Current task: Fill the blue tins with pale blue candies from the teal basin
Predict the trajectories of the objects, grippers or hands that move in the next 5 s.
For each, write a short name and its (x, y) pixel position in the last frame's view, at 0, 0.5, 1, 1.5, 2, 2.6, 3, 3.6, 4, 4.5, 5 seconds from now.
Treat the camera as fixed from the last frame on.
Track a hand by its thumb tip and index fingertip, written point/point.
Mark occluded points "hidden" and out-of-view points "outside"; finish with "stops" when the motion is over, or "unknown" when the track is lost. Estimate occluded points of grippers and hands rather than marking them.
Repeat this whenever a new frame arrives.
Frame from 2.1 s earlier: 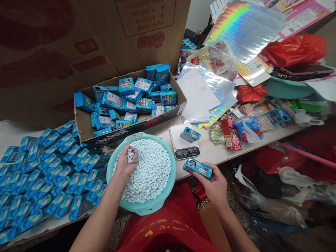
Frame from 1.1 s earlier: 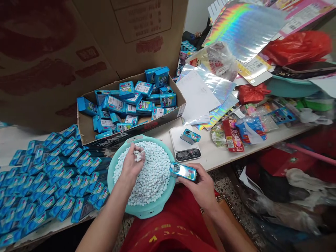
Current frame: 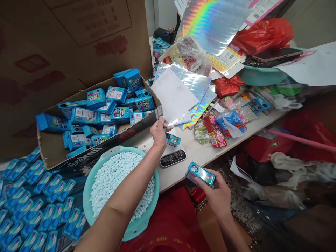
blue candy tin: (201, 174) (199, 175) (196, 178) (199, 174) (172, 140) (167, 139) (167, 139) (167, 139) (167, 139) (167, 139) (142, 171)
blue candy tin: (173, 140) (173, 140) (173, 140) (176, 138) (107, 160) (87, 171) (82, 172) (81, 176) stops
handful of pale blue candies: hidden hidden hidden hidden hidden hidden hidden hidden (106, 175) (112, 172) (100, 180)
left hand: (163, 115)/(165, 127) (153, 114)/(157, 126) (140, 127)/(143, 137) (174, 142)/(177, 135) (105, 165)/(98, 156) (89, 171)/(83, 169) (83, 171)/(83, 168) (132, 169)/(131, 172) (105, 161)/(111, 166) (113, 158)/(117, 161) (88, 162)/(106, 168)
right hand: (196, 176)/(202, 171) (195, 177)/(201, 171) (193, 180)/(200, 173) (196, 176)/(203, 170) (168, 143)/(176, 137) (185, 153)/(193, 147) (187, 158)/(193, 154) (181, 151)/(185, 147) (181, 145)/(183, 142) (165, 140)/(171, 132) (136, 176)/(139, 167)

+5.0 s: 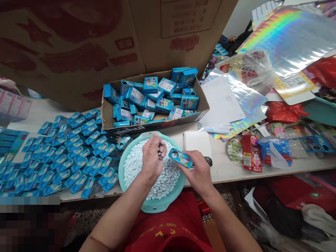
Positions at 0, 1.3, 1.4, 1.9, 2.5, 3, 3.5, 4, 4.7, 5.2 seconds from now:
blue candy tin: (181, 158) (203, 145) (203, 143) stops
flat blue printed candy label: hidden hidden hidden hidden (175, 188) (204, 190) (207, 185) (226, 176) (226, 162) (227, 163)
left hand: (159, 132)/(162, 144) (153, 147)/(152, 151) (147, 132)/(148, 132) (138, 119)/(142, 114) (173, 192)/(180, 182) (157, 156)/(159, 157) (181, 143)/(179, 147) (200, 135)/(206, 138) (190, 142)/(187, 140) (198, 136)/(199, 132)
right hand: (178, 161)/(182, 154) (199, 145)/(205, 141) (200, 143)/(205, 140) (226, 156)/(230, 153) (171, 197)/(169, 178) (212, 189)/(209, 180) (217, 184)/(214, 177) (232, 179)/(235, 178) (226, 171)/(235, 172) (227, 181)/(231, 179)

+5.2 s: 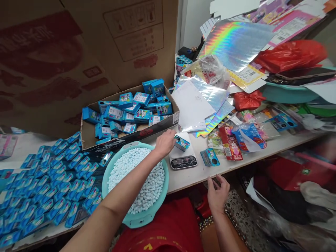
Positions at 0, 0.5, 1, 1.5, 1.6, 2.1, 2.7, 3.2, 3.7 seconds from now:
blue candy tin: (182, 143) (172, 144) (99, 226) (116, 205) (116, 207) (104, 210) stops
left hand: (173, 138)/(175, 135) (165, 153)/(164, 145) (95, 232)/(94, 227) (116, 212)/(109, 208) (117, 211)/(111, 209) (72, 219)/(79, 211) (101, 178)/(106, 171) (92, 174)/(96, 172) (80, 181)/(85, 176)
right hand: (209, 176)/(215, 174) (194, 182)/(200, 177) (121, 220)/(119, 217) (103, 235)/(97, 235) (104, 239)/(97, 239) outside/(91, 244) (76, 227)/(97, 200) (69, 220)/(88, 194) (51, 225)/(74, 199)

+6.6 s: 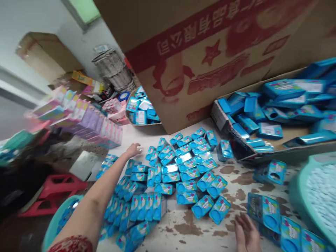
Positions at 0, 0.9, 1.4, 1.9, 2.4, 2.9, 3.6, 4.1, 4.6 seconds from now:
blue candy tin: outside outside outside outside outside outside (223, 184) (204, 177) (205, 156)
large cluster of blue tins: (168, 182) (168, 182) (171, 172) (160, 164) (177, 165) stops
short row of blue tins: (289, 231) (289, 231) (289, 231) (289, 231) (289, 231) (278, 224) (199, 179) (191, 176) hidden
left hand: (140, 149)/(139, 148) (213, 128)/(212, 125) (209, 137)/(213, 141) (185, 139)/(188, 143) (196, 139)/(196, 134) (283, 241)/(290, 204) (208, 198)/(208, 170) (198, 193)/(203, 176) (270, 178)/(266, 160)
right hand: (235, 218)/(239, 209) (230, 168)/(233, 159) (214, 152)/(216, 144) (190, 154)/(192, 144) (208, 182)/(210, 171) outside/(326, 249) (210, 192)/(218, 172) (199, 186)/(202, 169) (201, 166)/(203, 158)

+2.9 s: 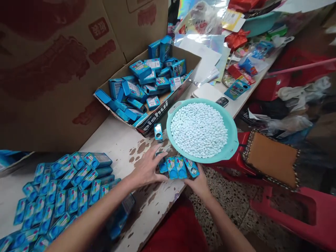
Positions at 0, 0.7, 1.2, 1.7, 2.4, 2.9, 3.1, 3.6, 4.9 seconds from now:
blue candy tin: (192, 167) (132, 171) (116, 177) (106, 160) (100, 159) (100, 159) (100, 159) hidden hidden
blue candy tin: (158, 132) (158, 132) (158, 132) (158, 132) (118, 161) (117, 167) stops
flat blue printed candy label: (237, 90) (237, 90) (237, 90) (237, 90) (237, 90) (237, 90) (237, 90) (237, 90) (214, 84)
teal basin of pale blue candies: (202, 130) (202, 130) (202, 130) (202, 130) (202, 130) (196, 131) (195, 134) (190, 138) (189, 142)
short row of blue tins: (172, 167) (121, 178) (104, 187) hidden hidden hidden hidden hidden hidden
left hand: (169, 179)/(169, 152) (128, 191)/(122, 167) (116, 196)/(113, 178) (156, 143)/(151, 131) (123, 160)/(113, 156) (168, 142)/(163, 138) (170, 135)/(164, 134) unknown
right hand: (182, 177)/(192, 159) (138, 179)/(134, 160) (127, 183)/(121, 168) (118, 166)/(119, 157) (222, 170)/(218, 168) (234, 123)/(227, 122) (230, 115)/(222, 115) (221, 115)/(212, 113) (221, 73)/(213, 82)

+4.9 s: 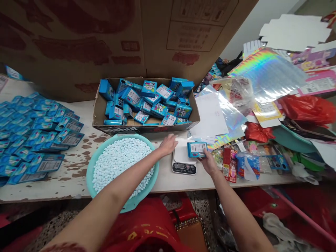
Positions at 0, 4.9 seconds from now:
flat blue printed candy label: (197, 149) (199, 167)

